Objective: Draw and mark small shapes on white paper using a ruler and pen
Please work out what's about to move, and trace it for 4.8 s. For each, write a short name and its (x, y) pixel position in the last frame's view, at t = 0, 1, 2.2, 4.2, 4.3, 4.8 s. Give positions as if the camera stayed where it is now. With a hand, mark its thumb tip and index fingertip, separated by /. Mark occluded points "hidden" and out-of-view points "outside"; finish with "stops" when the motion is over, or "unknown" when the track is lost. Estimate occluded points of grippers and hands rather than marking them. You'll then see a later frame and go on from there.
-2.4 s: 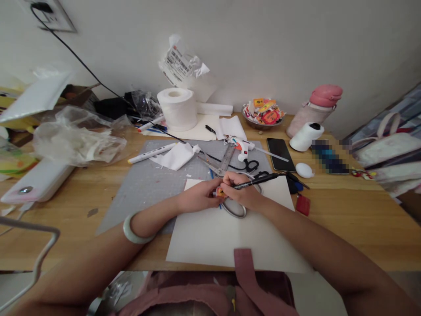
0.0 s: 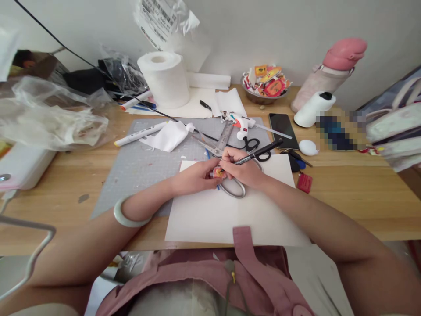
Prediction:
black marker pen: (258, 153) (257, 157) (256, 154) (285, 98) (273, 107) (251, 143)
small orange paper cutout: (219, 173) (218, 173) (220, 173) (268, 102) (264, 107) (261, 105)
left hand: (223, 181)/(226, 175) (224, 181)/(224, 175) (224, 182)/(227, 175) (227, 169)/(222, 174) (227, 168)/(221, 174) (218, 163)/(217, 169)
right hand: (222, 165)/(230, 166) (222, 167)/(231, 167) (225, 167)/(232, 166) (274, 100)/(281, 100) (268, 108)/(274, 105) (255, 142)/(257, 138)

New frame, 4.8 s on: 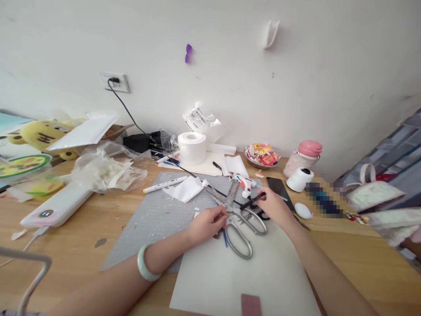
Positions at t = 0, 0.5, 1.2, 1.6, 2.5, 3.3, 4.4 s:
black marker pen: (253, 201) (237, 206) (215, 182) (220, 183) (222, 187) (230, 200) (237, 213)
large silver scissors: (236, 217) (236, 217) (235, 219) (233, 219) (234, 191) (238, 187) (238, 187)
black-handled scissors: (256, 209) (256, 209) (256, 209) (256, 209) (249, 184) (252, 182) (252, 182)
white hot glue gun: (246, 184) (246, 184) (246, 184) (246, 184) (242, 171) stops
left hand: (228, 218)/(226, 223) (227, 213)/(225, 214) (212, 202)/(207, 200) (208, 204)/(205, 201) (214, 208)/(209, 202) (223, 215)/(217, 214) (226, 211)/(224, 203)
right hand: (256, 201)/(257, 197) (248, 207)/(246, 201) (237, 220)/(240, 215) (247, 223)/(254, 225) (237, 197)/(244, 197) (232, 210)/(226, 198) (231, 213)/(228, 208)

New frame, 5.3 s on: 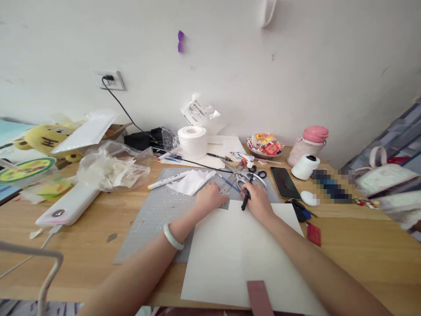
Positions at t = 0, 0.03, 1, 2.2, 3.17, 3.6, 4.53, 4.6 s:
black marker pen: (247, 193) (247, 193) hidden (239, 212) (244, 208) (244, 207) (251, 204) (254, 203)
steel ruler: (228, 187) (228, 187) (241, 215) (253, 260) (235, 252) (230, 253) stops
left hand: (222, 198)/(218, 194) (222, 197)/(218, 194) (240, 251)/(232, 257) (240, 230)/(240, 229) (231, 211)/(233, 200) (230, 216)/(233, 204) (230, 209)/(226, 202) (230, 209)/(226, 202)

